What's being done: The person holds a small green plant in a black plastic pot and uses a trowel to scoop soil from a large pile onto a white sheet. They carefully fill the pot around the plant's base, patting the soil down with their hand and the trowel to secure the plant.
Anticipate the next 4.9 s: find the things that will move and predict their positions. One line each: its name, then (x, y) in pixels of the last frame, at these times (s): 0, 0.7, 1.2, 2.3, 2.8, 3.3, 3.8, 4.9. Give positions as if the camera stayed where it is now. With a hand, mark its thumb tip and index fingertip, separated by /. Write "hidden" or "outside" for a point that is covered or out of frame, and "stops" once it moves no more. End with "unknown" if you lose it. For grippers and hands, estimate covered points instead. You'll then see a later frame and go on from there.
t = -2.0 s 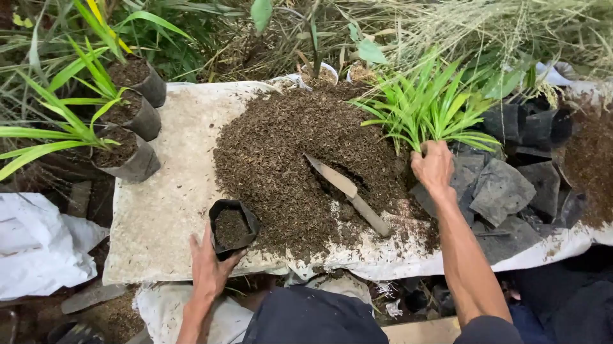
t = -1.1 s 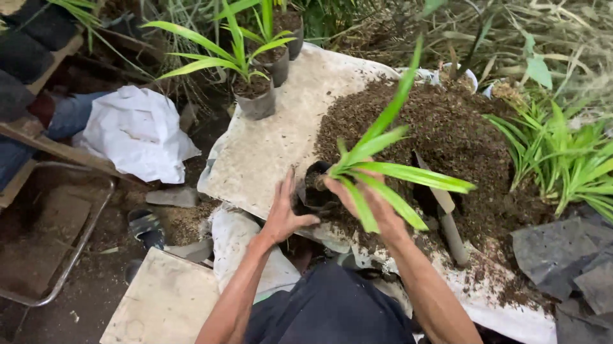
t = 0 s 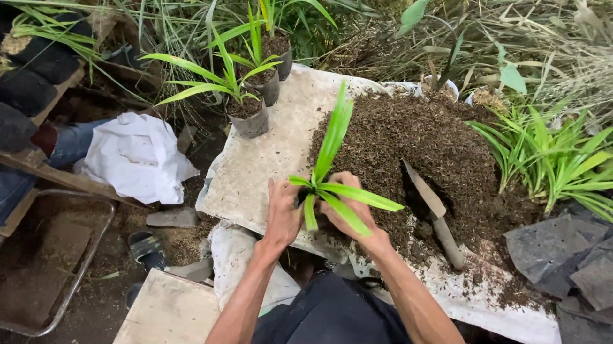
metal hand trowel: (436, 216) (438, 219) (437, 213) (430, 212) (430, 212) (430, 212) (430, 212) (481, 251)
left hand: (316, 197)/(314, 181) (313, 199)/(314, 193) (308, 196)/(311, 188) (299, 195)/(303, 198) (299, 195)/(303, 195) (303, 195)/(305, 191) (310, 200)/(312, 187) (312, 197)/(311, 194)
right hand: (325, 204)/(328, 187) (434, 248)/(437, 240) (440, 244)/(426, 225) (319, 188)/(322, 182) (317, 190)/(318, 183) (337, 191)/(339, 176) (444, 235)/(466, 224) (514, 261)/(512, 261)

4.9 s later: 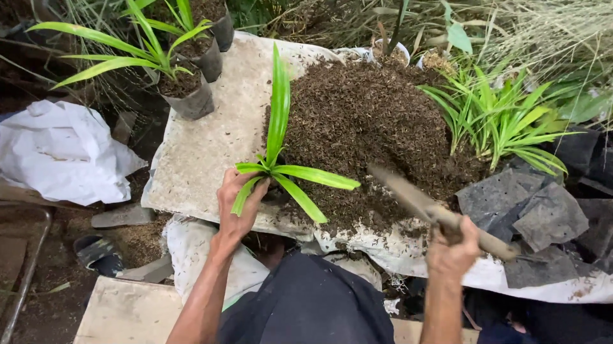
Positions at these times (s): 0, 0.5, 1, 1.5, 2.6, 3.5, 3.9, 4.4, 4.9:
metal hand trowel: (436, 212) (397, 207) (408, 198) (401, 201) (401, 201) (403, 199) (415, 217) (416, 219) (408, 207)
right hand: (465, 217)/(463, 217) (411, 199)/(412, 202) (437, 213)/(433, 209) (352, 263)/(366, 256) (382, 156)/(390, 157) (419, 186)/(421, 200) (444, 206)/(442, 212) (440, 224)/(438, 226) (439, 220)/(439, 223)

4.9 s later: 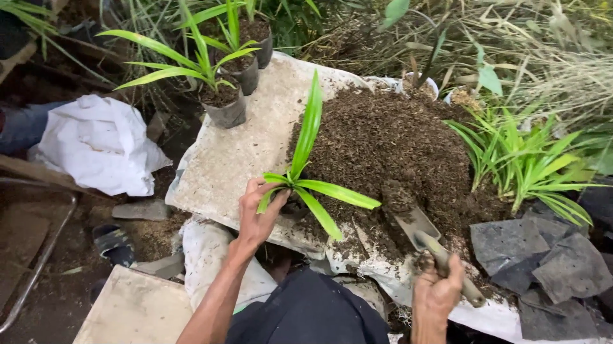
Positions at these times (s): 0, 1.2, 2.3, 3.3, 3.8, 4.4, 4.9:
metal hand trowel: (424, 239) (348, 216) (401, 239) (357, 219) (344, 209) (386, 217) (380, 233)
right hand: (455, 257)/(455, 259) (346, 217)/(343, 217) (422, 250)/(423, 250) (369, 208)/(369, 207) (355, 201)/(347, 202) (413, 227)/(416, 218) (404, 236)/(398, 234)

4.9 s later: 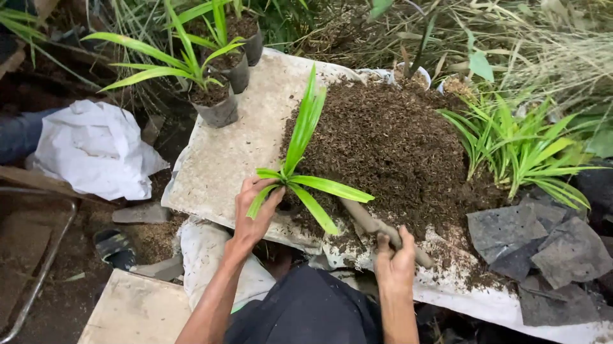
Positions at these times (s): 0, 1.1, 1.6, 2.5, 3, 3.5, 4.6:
metal hand trowel: (376, 226) (415, 229) (399, 216) (349, 186) (341, 193) (439, 206) (442, 261)
green long-leaved seedling: (287, 178) (295, 184) (298, 189) (294, 180) (287, 177) stops
right hand: (401, 228)/(395, 226) (435, 243)/(436, 238) (429, 223)/(425, 221) (362, 191)/(366, 176) (345, 197)/(350, 187) (471, 222)/(471, 222) (467, 274)/(468, 276)

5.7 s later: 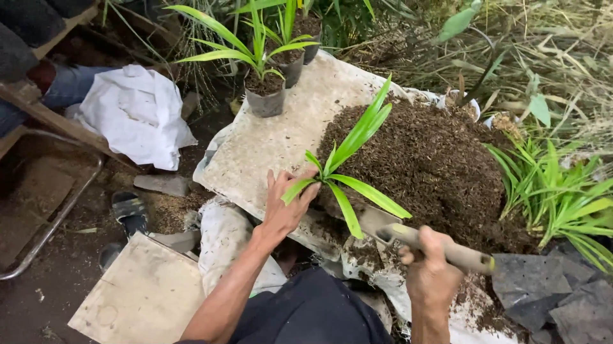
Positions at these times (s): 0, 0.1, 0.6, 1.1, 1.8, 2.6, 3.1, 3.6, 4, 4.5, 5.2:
metal hand trowel: (395, 230) (386, 224) (374, 204) (391, 211) (440, 214) (478, 306) (442, 258) (448, 260) (388, 224) (372, 198) (367, 216)
left hand: (316, 184)/(317, 171) (315, 192)/(319, 169) (307, 190)/(309, 179) (310, 196)/(318, 186) (317, 191)/(320, 173) (307, 184)/(318, 178) (306, 190)/(313, 170) (320, 186)/(320, 181) (310, 185)/(316, 175) (305, 181)/(314, 167) (307, 188)/(311, 176)
right hand: (421, 227)/(408, 233) (402, 218)/(394, 218) (374, 218)/(380, 202) (399, 216)/(405, 200) (467, 232)/(468, 229) (513, 330)/(505, 331) (465, 276)/(468, 278) (485, 277)/(479, 289) (413, 221)/(411, 218) (375, 209)/(389, 194) (376, 217)/(382, 209)

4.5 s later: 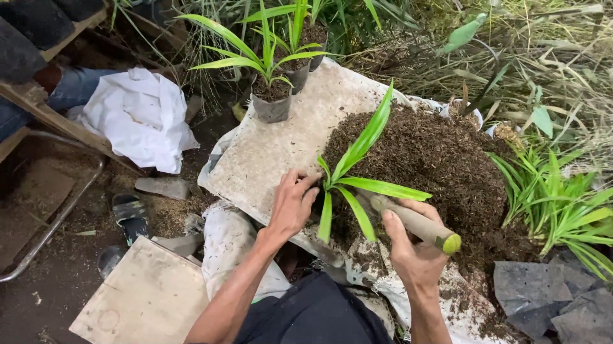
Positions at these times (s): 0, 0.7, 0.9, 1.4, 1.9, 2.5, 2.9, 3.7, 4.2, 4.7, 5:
metal hand trowel: (383, 205) (378, 223) (381, 220) (384, 218) (385, 226) (387, 222) (436, 236) (445, 263) (464, 243) (379, 198) (376, 200)
left hand: (316, 187)/(322, 173) (316, 193)/(319, 182) (320, 207)/(324, 183) (311, 197)/(320, 183) (306, 201)/(319, 186) (310, 191)/(314, 188) (318, 209)/(322, 182) (324, 191)/(325, 193) (318, 198)/(321, 183) (313, 201)/(314, 189) (317, 198)/(319, 186)
right hand: (386, 216)/(400, 201) (387, 224)/(393, 216) (390, 226)/(395, 215) (397, 222)/(403, 212) (395, 224)/(391, 236) (394, 227)/(393, 231) (470, 260)/(477, 254) (444, 283)/(470, 276) (450, 259)/(457, 250) (349, 213)/(359, 192) (349, 211)/(355, 195)

